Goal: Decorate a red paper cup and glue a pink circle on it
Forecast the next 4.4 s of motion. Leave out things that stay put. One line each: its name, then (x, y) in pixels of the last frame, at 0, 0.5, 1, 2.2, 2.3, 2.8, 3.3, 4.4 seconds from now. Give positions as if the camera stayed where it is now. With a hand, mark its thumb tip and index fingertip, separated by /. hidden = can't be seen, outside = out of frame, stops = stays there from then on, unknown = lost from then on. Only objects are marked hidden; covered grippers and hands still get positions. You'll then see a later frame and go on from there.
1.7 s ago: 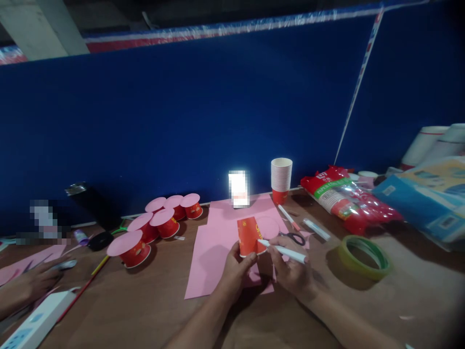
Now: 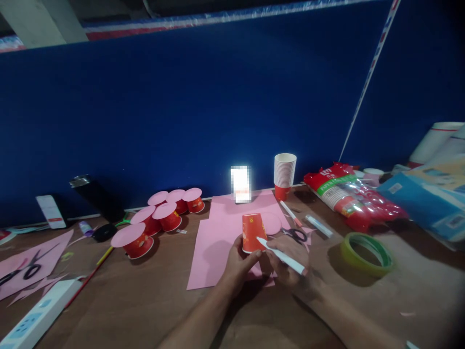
red paper cup: (254, 234) (254, 233) (254, 234) (260, 240) stops
white marker pen: (283, 257) (281, 259) (280, 258) (285, 255) (286, 255) (288, 253) (287, 255) (305, 255)
left hand: (263, 250)/(256, 234) (263, 252)/(258, 235) (263, 252)/(258, 235) (272, 260)/(264, 238) stops
right hand: (271, 253)/(265, 250) (269, 255)/(264, 258) (272, 256)/(263, 253) (273, 251)/(269, 247) (273, 250)/(270, 244) (275, 247)/(272, 243) (275, 248)/(271, 246) (284, 245)/(278, 239)

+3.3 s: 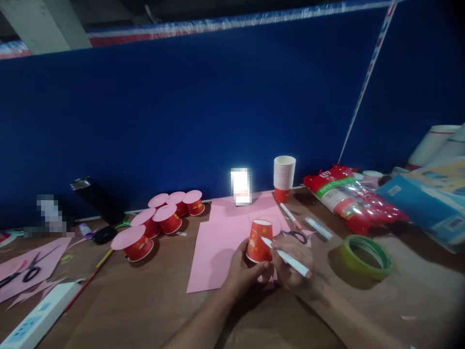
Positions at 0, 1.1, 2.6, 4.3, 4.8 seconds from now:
red paper cup: (260, 241) (261, 242) (248, 230) (249, 230) (252, 232)
white marker pen: (287, 258) (305, 257) (283, 237) (235, 233) (235, 233)
left hand: (271, 263)/(262, 241) (271, 263)/(262, 240) (249, 249)/(255, 236) (245, 244)/(250, 243) (247, 246)/(250, 246)
right hand: (275, 250)/(271, 248) (284, 248)/(278, 242) (279, 233)/(271, 225) unknown

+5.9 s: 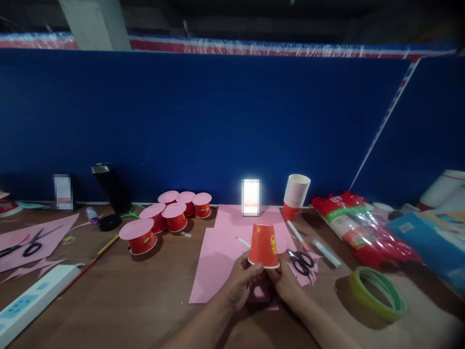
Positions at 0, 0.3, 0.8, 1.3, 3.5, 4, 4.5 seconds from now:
red paper cup: (264, 246) (261, 243) (255, 240) (256, 240) (263, 245) stops
white marker pen: (245, 242) (278, 249) (292, 232) (295, 236) (297, 264) hidden hidden
left hand: (264, 265)/(268, 252) (262, 262)/(262, 249) (258, 255)/(257, 246) (258, 256)/(258, 250) (267, 260)/(264, 247) stops
right hand: (261, 259)/(258, 260) (273, 249)/(266, 248) (293, 238)/(295, 237) (301, 236)/(301, 243) (283, 259)/(283, 258) unknown

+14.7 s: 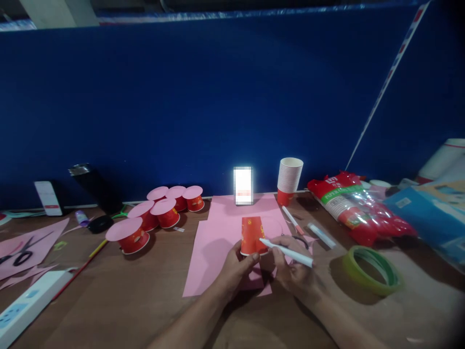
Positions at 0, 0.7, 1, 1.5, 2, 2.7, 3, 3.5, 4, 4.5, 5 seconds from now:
left hand: (260, 252)/(258, 239) (251, 247)/(247, 230) (250, 245)/(248, 228) (253, 245)/(250, 230) (252, 247)/(252, 234) (253, 247)/(250, 237) (254, 248)/(251, 238) (258, 250)/(254, 238) stops

